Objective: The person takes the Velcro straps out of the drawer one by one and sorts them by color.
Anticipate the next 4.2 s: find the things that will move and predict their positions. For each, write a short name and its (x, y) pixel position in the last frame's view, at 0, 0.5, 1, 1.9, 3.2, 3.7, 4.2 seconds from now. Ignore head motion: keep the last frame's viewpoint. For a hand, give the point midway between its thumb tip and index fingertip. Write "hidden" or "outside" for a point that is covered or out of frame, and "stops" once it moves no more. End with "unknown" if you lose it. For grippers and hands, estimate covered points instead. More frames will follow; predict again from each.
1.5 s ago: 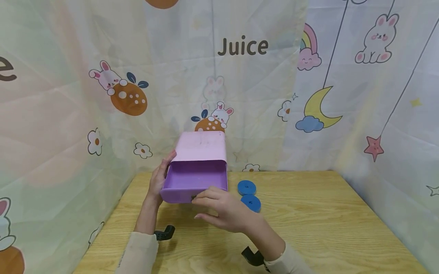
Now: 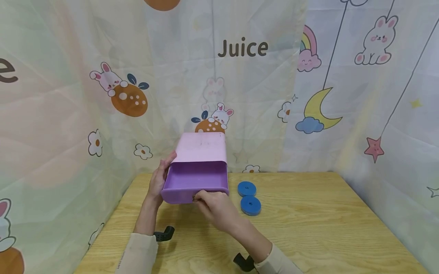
purple drawer with metal pull: (195, 187) (196, 181) (196, 176) (197, 169) stops
right hand: (195, 202) (197, 193) (198, 184) (200, 175) (200, 189) (200, 194) (200, 196)

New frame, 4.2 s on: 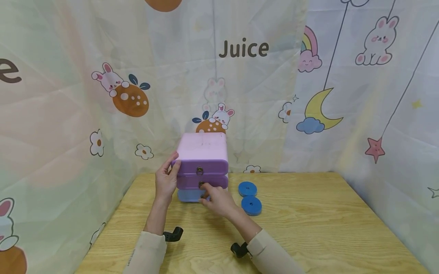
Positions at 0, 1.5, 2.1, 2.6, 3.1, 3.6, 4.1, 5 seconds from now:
purple drawer with metal pull: (199, 182) (200, 186) (199, 191) (199, 192) (198, 198) stops
right hand: (201, 196) (198, 199) (198, 206) (199, 207) (198, 215) (197, 222) (195, 202) (203, 196)

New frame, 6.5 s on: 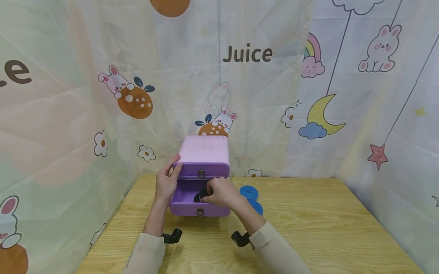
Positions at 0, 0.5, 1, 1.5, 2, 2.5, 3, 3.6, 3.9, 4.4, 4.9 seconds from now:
black Velcro strap roll: (206, 192) (207, 189) (211, 187) (223, 178) (233, 174) (245, 173) (254, 178) (263, 185) (265, 188) stops
right hand: (207, 201) (207, 199) (210, 194) (223, 186) (233, 180) (245, 178) (253, 182) (263, 188) (265, 191) stops

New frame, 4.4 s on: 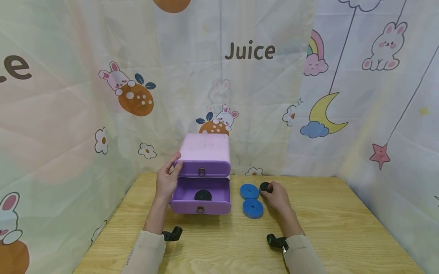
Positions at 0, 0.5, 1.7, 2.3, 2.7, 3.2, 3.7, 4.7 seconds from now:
right hand: (267, 192) (266, 192) (237, 173) (224, 180) (215, 186) (204, 197) (205, 200) (208, 199)

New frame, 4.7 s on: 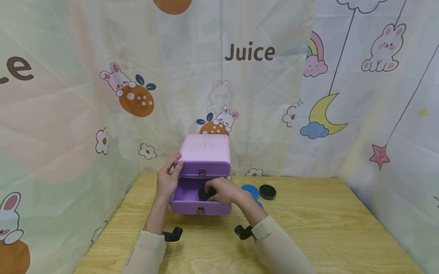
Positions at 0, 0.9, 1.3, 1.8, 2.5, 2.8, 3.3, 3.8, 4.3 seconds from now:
black Velcro strap roll: (206, 194) (208, 192) (211, 188) (222, 182) (243, 178) (251, 179) (263, 190) (268, 199) (270, 202)
right hand: (208, 199) (207, 198) (212, 195) (224, 189) (243, 183) (251, 184) (262, 195) (269, 205) (271, 207)

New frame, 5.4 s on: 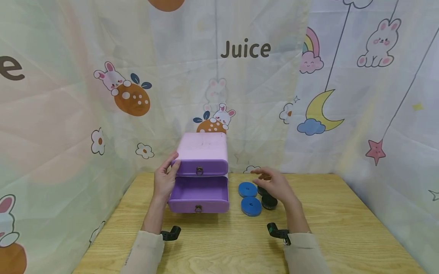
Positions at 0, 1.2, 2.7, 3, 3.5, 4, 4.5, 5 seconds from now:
purple drawer with metal pull: (198, 199) (198, 199) (198, 198) (198, 197) (198, 193) (199, 189) (199, 184) (199, 182)
right hand: (255, 178) (205, 202) (200, 222) (200, 216) (201, 208) (202, 197) (203, 190) (203, 188)

